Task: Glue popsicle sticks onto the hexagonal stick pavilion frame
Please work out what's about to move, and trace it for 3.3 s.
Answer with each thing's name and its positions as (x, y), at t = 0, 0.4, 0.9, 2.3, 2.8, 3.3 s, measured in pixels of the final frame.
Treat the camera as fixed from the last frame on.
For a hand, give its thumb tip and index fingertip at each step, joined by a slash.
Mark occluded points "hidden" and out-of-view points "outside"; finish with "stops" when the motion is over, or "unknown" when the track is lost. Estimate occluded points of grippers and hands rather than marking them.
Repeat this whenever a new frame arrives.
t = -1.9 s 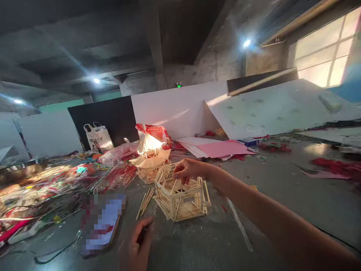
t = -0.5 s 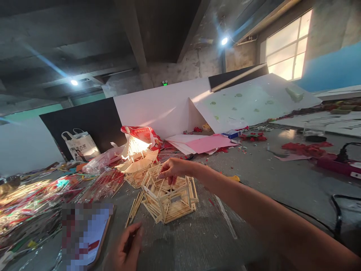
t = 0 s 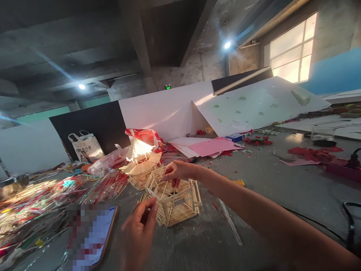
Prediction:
right hand: (161, 184)/(167, 182) (160, 181)/(167, 181) (160, 182)/(167, 181) (161, 174)/(169, 177) (160, 174)/(169, 178) (162, 169)/(172, 172)

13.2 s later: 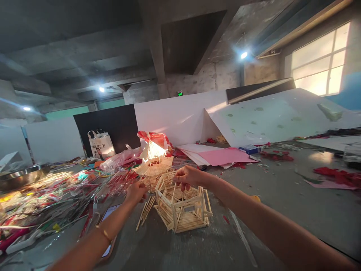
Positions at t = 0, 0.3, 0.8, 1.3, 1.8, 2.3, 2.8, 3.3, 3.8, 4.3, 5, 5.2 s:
left hand: (150, 187)/(148, 188) (151, 205)/(150, 206) (158, 201)/(158, 202) (166, 194)/(165, 194) (155, 196)/(154, 194) (164, 206)/(162, 202) (171, 205)/(170, 201) (173, 210)/(173, 203) (174, 212)/(174, 203) (173, 212)/(173, 202) (159, 203)/(158, 200) (167, 205)/(168, 202)
right hand: (170, 181)/(177, 185) (170, 180)/(177, 185) (170, 179)/(178, 184) (172, 175)/(179, 182) (177, 158)/(184, 167) (171, 172)/(182, 183) (170, 174)/(181, 183) (170, 172)/(180, 183) (171, 172)/(181, 183) (171, 172)/(179, 182) (175, 168)/(184, 178) (170, 175)/(180, 185)

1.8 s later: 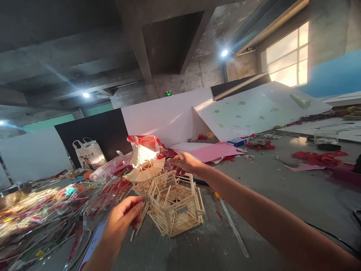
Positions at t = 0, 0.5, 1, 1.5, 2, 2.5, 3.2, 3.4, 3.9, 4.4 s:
left hand: (144, 203)/(145, 200) (155, 212)/(154, 207) (163, 210)/(162, 205) (165, 215)/(165, 207) (166, 216)/(166, 207) (165, 216)/(165, 206) (150, 209)/(151, 205) (158, 211)/(160, 206) (163, 217)/(165, 208) (162, 218)/(166, 208)
right hand: (166, 160)/(173, 168) (161, 175)/(174, 184) (160, 177)/(172, 185) (160, 176)/(171, 185) (160, 176)/(172, 185) (160, 175)/(170, 184) (165, 171)/(175, 179) (160, 179)/(172, 186) stops

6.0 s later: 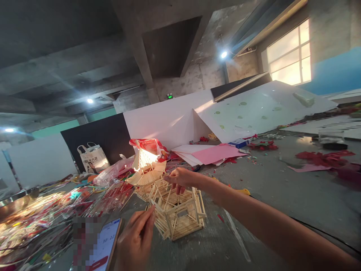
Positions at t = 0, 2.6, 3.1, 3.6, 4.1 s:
left hand: (153, 219)/(154, 209) (139, 200)/(143, 203) (143, 202)/(144, 204) (146, 203)/(147, 204) (147, 207)/(147, 209)
right hand: (161, 178)/(172, 186) (191, 170)/(196, 181) (206, 184)/(208, 198) (206, 189)/(207, 205) (202, 187)/(204, 206)

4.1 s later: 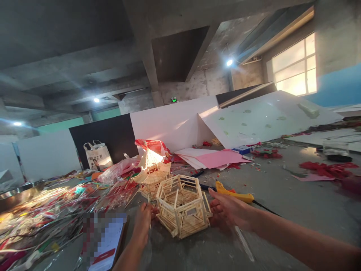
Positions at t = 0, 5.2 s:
yellow hot glue gun: (233, 195) (208, 166)
left hand: (153, 205)/(153, 207) (176, 191)/(171, 197)
right hand: (208, 189)/(209, 207) (207, 169)/(207, 166)

